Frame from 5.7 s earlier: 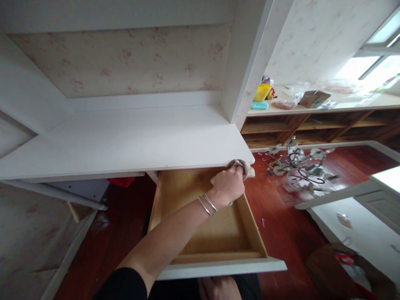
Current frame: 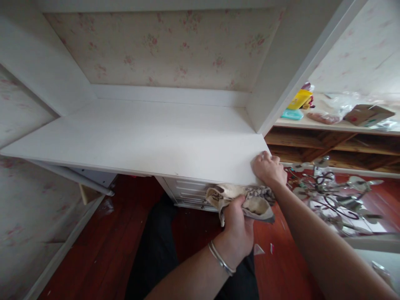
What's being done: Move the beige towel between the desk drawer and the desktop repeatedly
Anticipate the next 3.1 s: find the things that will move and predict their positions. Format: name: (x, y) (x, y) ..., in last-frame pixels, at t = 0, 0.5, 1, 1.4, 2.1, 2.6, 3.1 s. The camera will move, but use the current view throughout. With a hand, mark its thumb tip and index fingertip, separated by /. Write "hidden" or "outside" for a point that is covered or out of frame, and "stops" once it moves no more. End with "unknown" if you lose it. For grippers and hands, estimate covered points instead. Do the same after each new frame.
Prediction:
beige patterned towel: (241, 203) (237, 204) (203, 204) (182, 199) (230, 201) (237, 206) (187, 199)
left hand: (244, 194)/(239, 187) (240, 198)/(240, 195) (208, 200)/(206, 197) (186, 192)/(182, 187) (225, 196)/(224, 188) (234, 201)/(239, 199) (190, 196)/(189, 192)

